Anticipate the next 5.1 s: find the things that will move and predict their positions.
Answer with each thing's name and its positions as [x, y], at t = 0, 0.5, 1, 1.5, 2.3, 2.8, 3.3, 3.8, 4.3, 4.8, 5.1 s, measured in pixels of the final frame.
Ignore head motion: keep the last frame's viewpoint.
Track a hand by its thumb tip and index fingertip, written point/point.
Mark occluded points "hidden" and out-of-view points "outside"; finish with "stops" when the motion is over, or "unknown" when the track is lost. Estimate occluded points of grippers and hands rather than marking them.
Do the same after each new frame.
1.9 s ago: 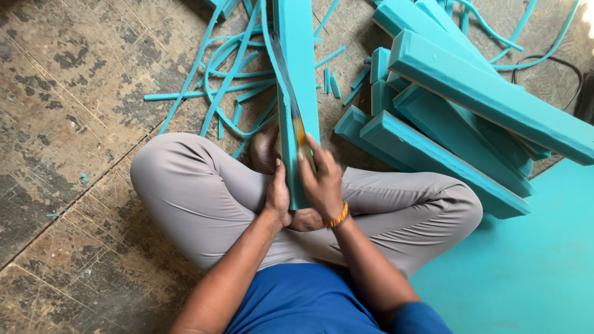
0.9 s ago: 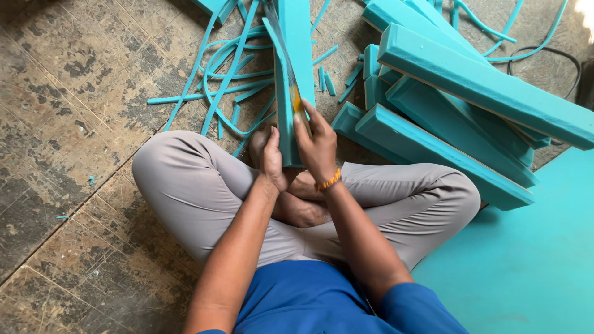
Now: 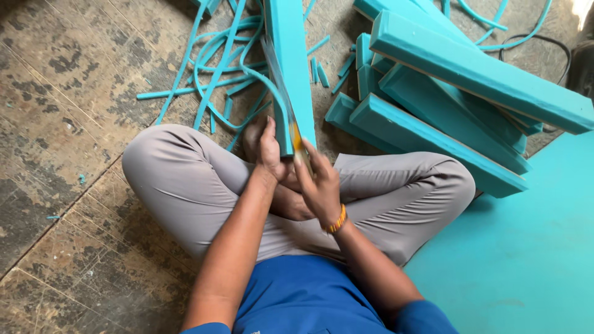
hacksaw blade knife with yellow and white handle: [289, 111] [296, 148] [301, 157] [390, 56] [372, 59] [366, 45] [193, 51] [138, 7] outside [161, 49] [172, 98]
teal foam-padded wooden slat: [291, 51] [291, 55] [291, 42] [260, 19] outside [261, 20] [256, 33] [250, 23] [249, 24] [244, 22] [246, 19]
left hand: [270, 116]/[295, 115] [272, 111]/[295, 112] [244, 118]/[288, 107] [195, 101]/[198, 87] [110, 22]/[139, 16] [119, 24]/[149, 26] [90, 9]/[143, 1] [95, 18]/outside [97, 18]/outside [86, 23]/[155, 1] [70, 31]/[150, 1]
right hand: [298, 161]/[304, 138] [307, 201]/[313, 177] [320, 211]/[325, 185] [369, 119]/[391, 91] [361, 114]/[370, 91] [360, 120]/[369, 95] [229, 135]/[235, 97] [191, 111]/[195, 66] [179, 86]/[182, 43] [203, 136]/[207, 94] [216, 163]/[214, 124]

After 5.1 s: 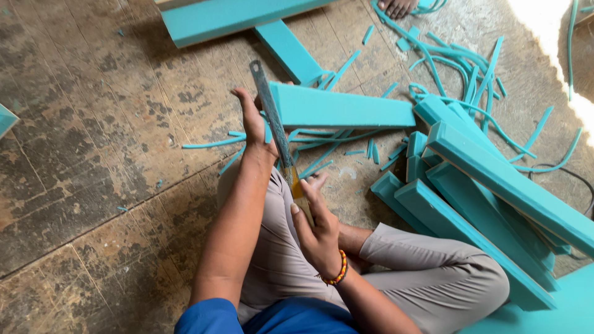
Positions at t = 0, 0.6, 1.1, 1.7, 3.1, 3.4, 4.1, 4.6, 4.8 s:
hacksaw blade knife with yellow and white handle: [281, 144] [389, 74] [301, 16] hidden [380, 103] [382, 97] [380, 114] [373, 126] [375, 112]
teal foam-padded wooden slat: [341, 109] [342, 100] [348, 99] [416, 41] [340, 181] stops
left hand: [231, 90]/[282, 85] [286, 109]/[268, 70] [299, 119]/[284, 68] [350, 98]/[358, 69] [332, 160]/[342, 173] [333, 161]/[341, 174] [332, 161]/[345, 170] [331, 160]/[340, 168] [330, 160]/[337, 166]
right hand: [293, 198]/[302, 169] [375, 135]/[384, 120] [337, 59]/[339, 54] [451, 5]/[454, 0] [370, 129]/[377, 123] [371, 126]/[379, 120] [370, 145]/[377, 138] [364, 157]/[373, 149] [367, 142]/[374, 136]

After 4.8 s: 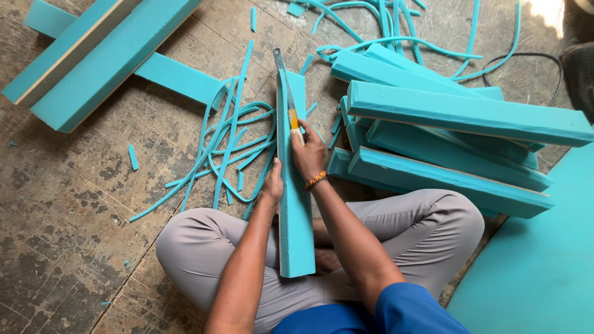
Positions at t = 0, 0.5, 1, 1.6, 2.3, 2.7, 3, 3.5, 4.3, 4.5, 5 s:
hacksaw blade knife with yellow and white handle: [290, 97] [286, 105] [288, 131] [290, 103] [277, 110] [274, 109] [280, 132] [286, 143] [279, 140] [273, 123] [274, 135]
teal foam-padded wooden slat: [294, 174] [295, 175] [295, 163] [291, 144] [288, 145] [289, 140] [289, 134] [291, 126] [284, 113] [281, 106] [282, 106]
left hand: [275, 160]/[289, 160] [275, 160]/[291, 162] [270, 153]/[295, 152] [271, 167]/[293, 166] [273, 181]/[286, 181] [276, 179]/[288, 184] [277, 177]/[289, 181] [277, 167]/[297, 165] [274, 173]/[290, 168] [274, 175]/[293, 170] [275, 171]/[295, 166]
right hand: [295, 132]/[302, 121] [292, 140]/[300, 127] [299, 167]/[304, 152] [298, 136]/[303, 126] [288, 142]/[291, 129] [287, 142]/[291, 128] [294, 166]/[300, 152] [298, 184]/[305, 166] [292, 177]/[298, 160] [287, 155]/[292, 140] [289, 172]/[295, 156]

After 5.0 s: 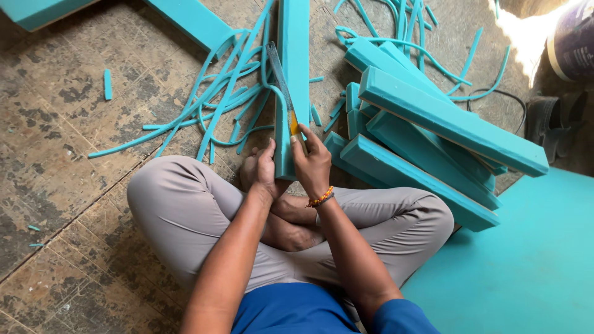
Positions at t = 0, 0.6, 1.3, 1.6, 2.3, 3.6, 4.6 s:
hacksaw blade knife with yellow and white handle: [288, 100] [290, 118] [289, 122] [288, 129] [281, 170] [360, 122] [345, 141]
teal foam-padded wooden slat: [295, 74] [293, 74] [293, 74] [292, 74] [293, 74] outside [222, 23]
left hand: [271, 140]/[291, 140] [271, 134]/[293, 134] [272, 132]/[292, 133] [272, 131]/[291, 132] [261, 127]/[293, 128] [68, 37]/[84, 17] [104, 44]/[134, 35]
right hand: [295, 143]/[302, 128] [295, 166]/[306, 146] [293, 168]/[301, 149] [293, 178]/[301, 161] [293, 225]/[300, 203] [351, 174]/[362, 155] [344, 180]/[347, 162]

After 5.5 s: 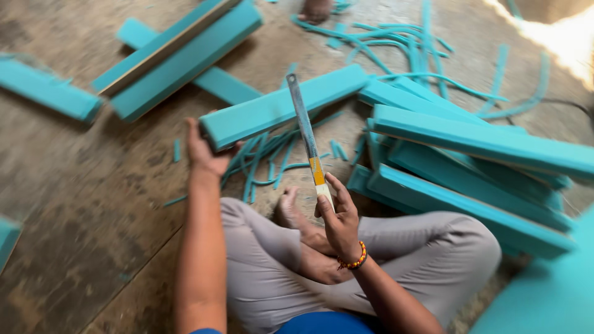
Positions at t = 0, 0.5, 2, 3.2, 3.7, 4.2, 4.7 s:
hacksaw blade knife with yellow and white handle: [309, 141] [207, 126] [218, 167] [334, 182] [316, 160] stops
teal foam-padded wooden slat: [283, 107] [281, 108] [277, 109] [436, 126] [471, 191] stops
teal foam-padded wooden slat: [165, 45] [165, 45] [165, 45] [165, 45] [165, 45] [165, 45] [131, 67]
left hand: [186, 119]/[215, 113] [183, 123]/[213, 111] [152, 135]/[201, 116] [337, 131]/[340, 112] [382, 149]/[366, 124] [107, 103]/[72, 114] [80, 60]/[68, 66]
right hand: [319, 199]/[326, 175] [235, 179]/[237, 154] [247, 212]/[244, 190] [339, 204]/[341, 186] [327, 208]/[331, 193] [323, 203]/[330, 191] [319, 201]/[321, 200]

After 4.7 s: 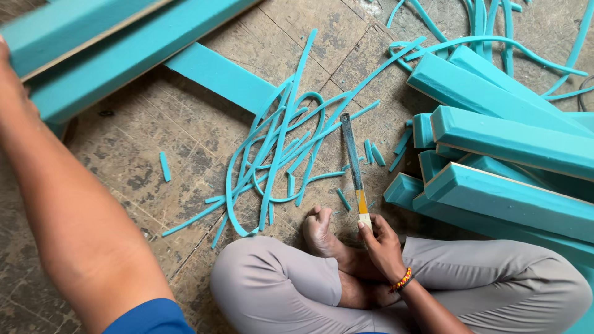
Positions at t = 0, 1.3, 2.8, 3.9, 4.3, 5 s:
hacksaw blade knife with yellow and white handle: [355, 174] [415, 181] [347, 96] [346, 103] [345, 109] [347, 148]
teal foam-padded wooden slat: [93, 20] [380, 168] [345, 184] [346, 184] [346, 179] [346, 179]
left hand: [16, 35]/outside [344, 221]/[372, 220] [327, 262]/[348, 257] [326, 261]/[350, 262] [325, 259]/[348, 258] [326, 258]/[348, 256]
right hand: [359, 224]/[360, 219] [408, 241]/[400, 234] [351, 139]/[360, 119] [350, 141]/[359, 123] [351, 152]/[359, 135] [354, 189]/[362, 169]

